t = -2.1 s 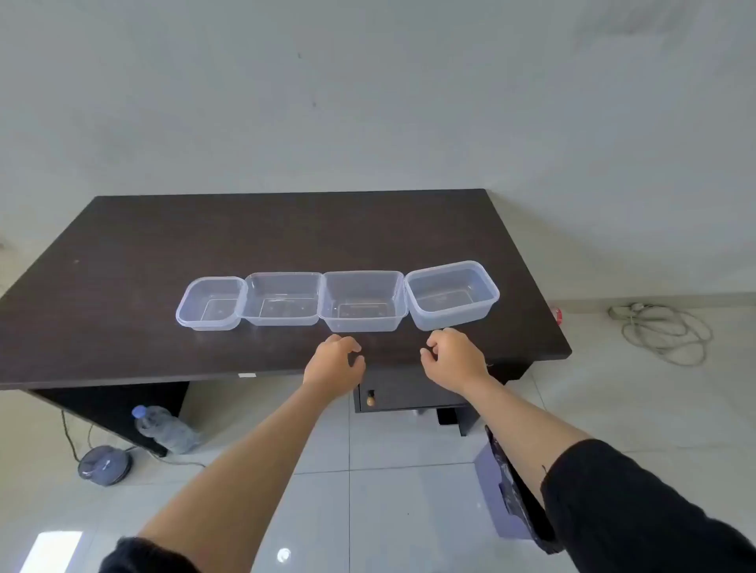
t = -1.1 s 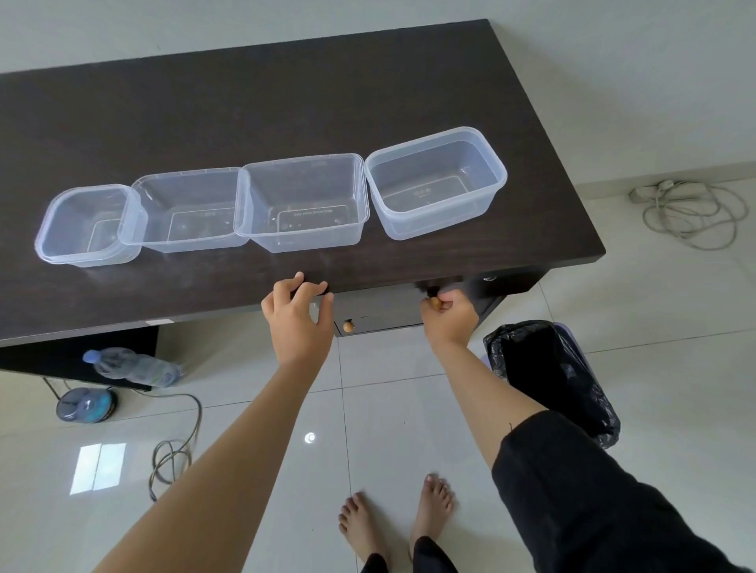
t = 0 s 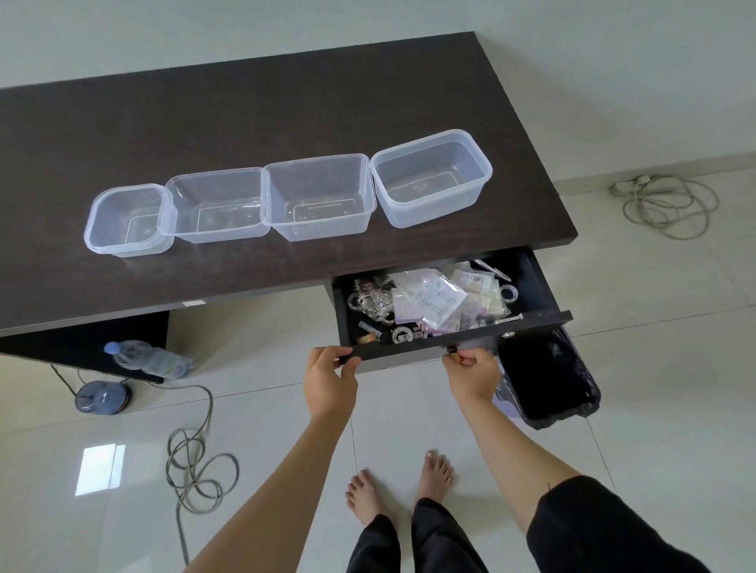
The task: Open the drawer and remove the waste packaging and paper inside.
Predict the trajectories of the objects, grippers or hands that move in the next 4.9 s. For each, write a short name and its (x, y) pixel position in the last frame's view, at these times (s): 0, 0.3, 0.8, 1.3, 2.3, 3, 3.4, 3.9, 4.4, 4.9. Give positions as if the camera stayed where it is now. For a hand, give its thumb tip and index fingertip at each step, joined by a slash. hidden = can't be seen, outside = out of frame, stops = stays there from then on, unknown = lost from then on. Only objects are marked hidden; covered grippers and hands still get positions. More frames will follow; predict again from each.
dark desk drawer with wooden knob: (439, 300) (445, 319) (447, 336) (451, 334) (440, 335) stops
bunch of plastic packaging and white paper: (430, 295) (430, 295) (430, 295) (430, 295) (454, 325) (492, 303) (564, 292) (625, 318) (580, 356) (536, 374)
left hand: (353, 357)/(351, 353) (358, 386)/(355, 382) (365, 419)/(361, 415) (385, 387)/(382, 377) (435, 337)/(428, 328) (478, 312)/(468, 321) (571, 303)/(557, 313) (653, 318)/(653, 327) (602, 356)/(605, 361) (558, 374)/(530, 361)
right hand: (447, 358)/(455, 356) (452, 382)/(462, 379) (458, 412)/(469, 408) (491, 406)/(500, 406) (479, 331)/(476, 318) (517, 298)/(526, 303) (606, 292)/(615, 299) (677, 307)/(681, 307) (628, 346)/(626, 335) (565, 363)/(558, 337)

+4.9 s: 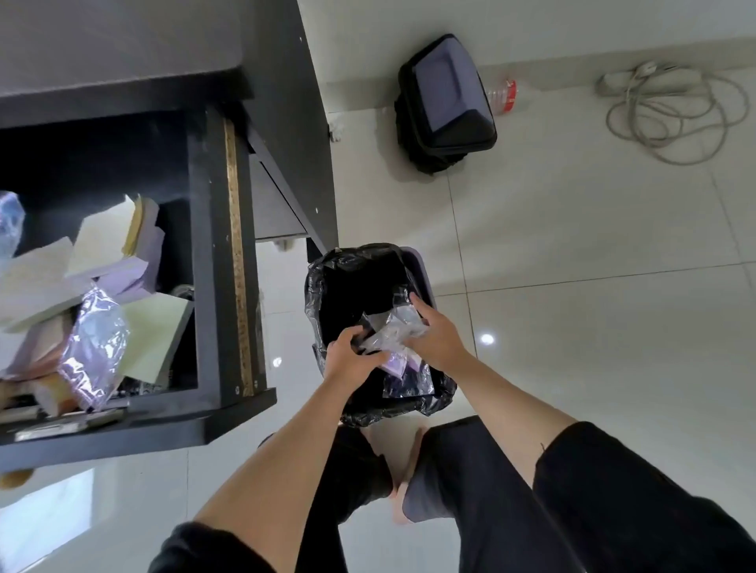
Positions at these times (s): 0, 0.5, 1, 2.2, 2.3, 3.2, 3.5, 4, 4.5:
long clear wrapper with purple label: (7, 230) (7, 230) (7, 230) (21, 257) (23, 256) outside (152, 168) (368, 297) (365, 317)
shiny square wrapper with purple label: (94, 347) (94, 347) (94, 347) (95, 351) (93, 347) (124, 232) (321, 222) (425, 329) (392, 337)
left hand: (390, 354)/(365, 330) (396, 353)/(354, 325) (287, 319)/(272, 288) outside outside/(11, 276) outside (116, 237)/(148, 268) (357, 353)/(354, 327) (354, 350)/(347, 333)
right hand: (406, 338)/(411, 297) (424, 372)/(440, 322) (373, 332)/(372, 304) (120, 342)/(119, 302) (122, 335)/(118, 297) (179, 212)/(173, 171) (373, 209)/(350, 157) (451, 320)/(440, 269) (401, 337)/(396, 304)

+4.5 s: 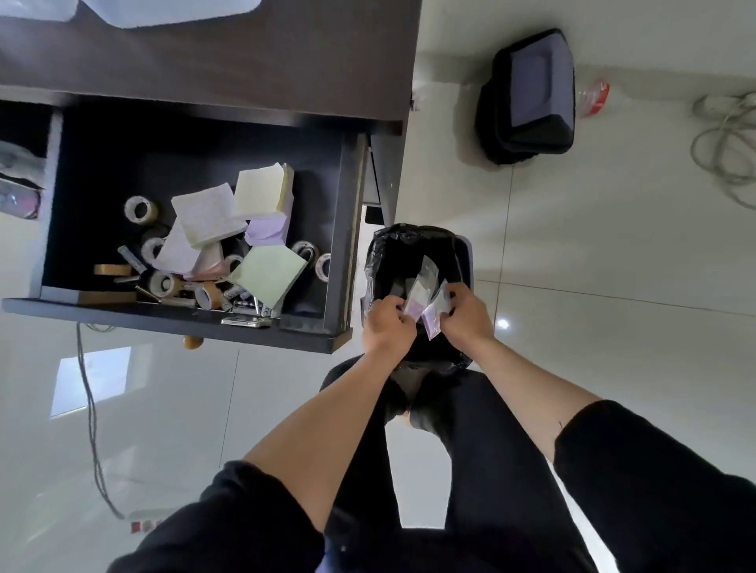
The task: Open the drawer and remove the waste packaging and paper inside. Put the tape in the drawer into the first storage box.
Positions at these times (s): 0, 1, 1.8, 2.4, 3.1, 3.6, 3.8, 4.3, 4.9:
bunch of small white and orange tape rolls: (147, 229) (147, 229) (147, 229) (148, 228) (172, 233) (170, 234) (166, 235) (143, 246) (22, 199)
bunch of small white and orange tape rolls: (187, 289) (187, 289) (187, 289) (187, 289) (203, 291) (188, 293) (194, 292) (197, 290) (94, 196)
left hand: (405, 313)/(401, 299) (425, 315)/(417, 294) (93, 259)/(100, 244) (117, 248)/(135, 214) (138, 247)/(143, 214) (133, 235)/(144, 225) (133, 237)/(139, 224) (104, 246)/(114, 235) outside
right hand: (444, 313)/(445, 286) (458, 329)/(468, 300) (215, 255)/(218, 238) (174, 286)/(177, 258) (208, 301)/(200, 278) (185, 279)/(163, 263) (183, 279)/(175, 268) (185, 284)/(182, 273) (78, 201)/(61, 186)

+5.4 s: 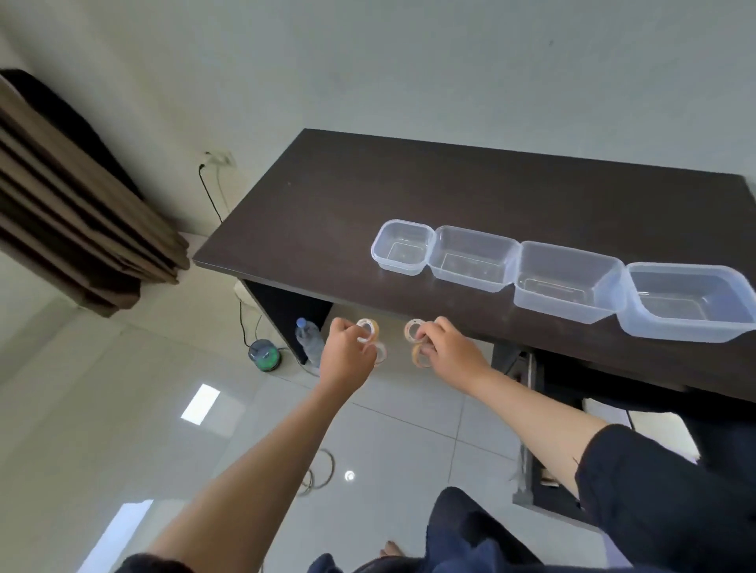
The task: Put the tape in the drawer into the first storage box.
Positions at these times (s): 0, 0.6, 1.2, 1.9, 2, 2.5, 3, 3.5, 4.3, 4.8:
bunch of small white and orange tape rolls: (371, 340) (382, 239) (401, 250) stops
bunch of small white and orange tape rolls: (418, 341) (409, 238) (415, 249) stops
pair of small tape rolls: (738, 507) (738, 507) (738, 507) (738, 507) (738, 507) (738, 507) (721, 493) (712, 491) (698, 468) (698, 472)
left hand: (368, 346)/(365, 340) (377, 233)/(378, 228) (391, 238)/(390, 236) (419, 374)/(422, 373) (437, 392)/(440, 389) (588, 457)/(589, 452) (577, 484)/(558, 462) (555, 472)/(553, 462) (578, 482)/(568, 456) (581, 478)/(576, 461)
right hand: (425, 346)/(420, 340) (412, 234)/(408, 228) (421, 236)/(416, 232) (460, 378)/(452, 370) (478, 399)/(471, 390) (665, 480)/(651, 470) (739, 526)/(724, 496) (723, 519)/(711, 487) (720, 496)/(699, 458) (710, 488)/(704, 467)

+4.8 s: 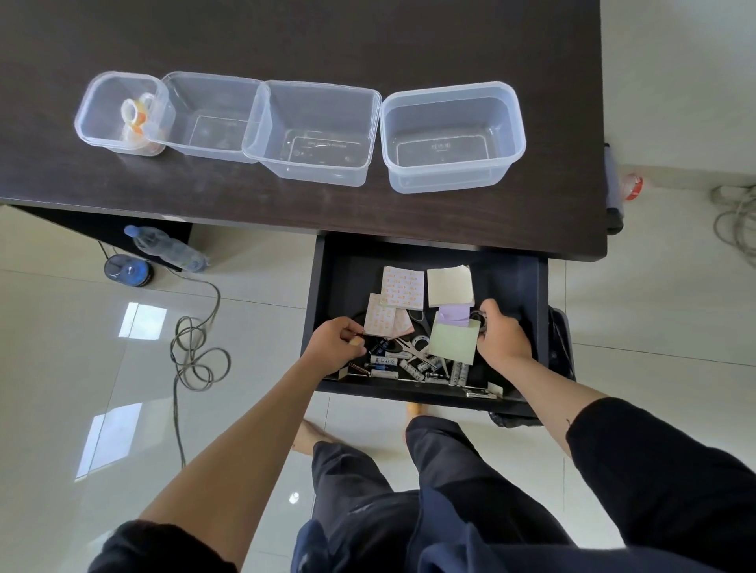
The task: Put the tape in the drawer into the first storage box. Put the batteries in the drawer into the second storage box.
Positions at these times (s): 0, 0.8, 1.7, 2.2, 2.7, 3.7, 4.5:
small orange tape roll: (421, 344) hidden (308, 279) (82, 195) (64, 97) (94, 113) (94, 113)
pair of small tape rolls: (478, 320) (494, 324) (356, 266) (127, 159) (89, 77) (135, 125) (135, 125)
left hand: (364, 349)/(364, 334) (411, 340)/(413, 334) (291, 267)/(296, 266) (55, 185)/(61, 190) (33, 86)/(39, 88) (95, 186)/(101, 173) (341, 331)/(345, 317)
right hand: (483, 332)/(483, 315) (500, 337)/(503, 322) (351, 286)/(354, 269) (114, 181)/(109, 158) (75, 91)/(68, 67) (128, 176)/(128, 165) (398, 348)/(397, 339)

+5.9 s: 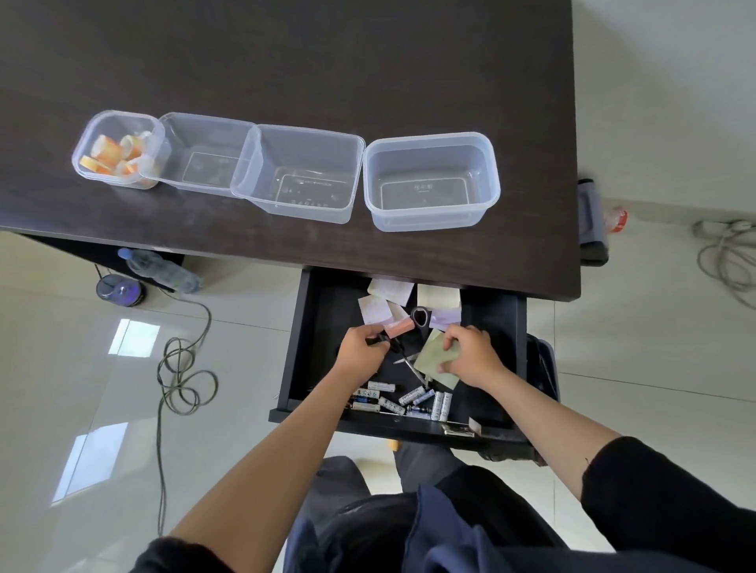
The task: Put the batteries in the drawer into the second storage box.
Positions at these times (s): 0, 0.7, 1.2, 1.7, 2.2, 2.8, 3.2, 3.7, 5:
handful of batteries: (370, 395) (360, 395) (361, 387) (365, 386) (373, 390) (375, 393) (381, 399) (381, 405) (160, 144)
handful of batteries: (428, 402) (429, 398) (427, 394) (423, 392) (423, 389) (422, 389) (409, 403) (408, 401) (259, 165)
left hand: (383, 343)/(381, 327) (347, 376)/(345, 350) (361, 393)/(358, 365) (355, 394)/(358, 377) (358, 404)/(382, 377) (361, 409)/(377, 380) (376, 408)/(386, 391) (388, 412)/(387, 410) (169, 145)/(159, 148)
right hand: (435, 370)/(447, 352) (436, 386)/(428, 372) (436, 397)/(426, 367) (427, 403)/(422, 384) (433, 397)/(430, 356) (419, 403)/(420, 374) (401, 413)/(405, 400) (403, 402)/(411, 405) (186, 126)/(200, 142)

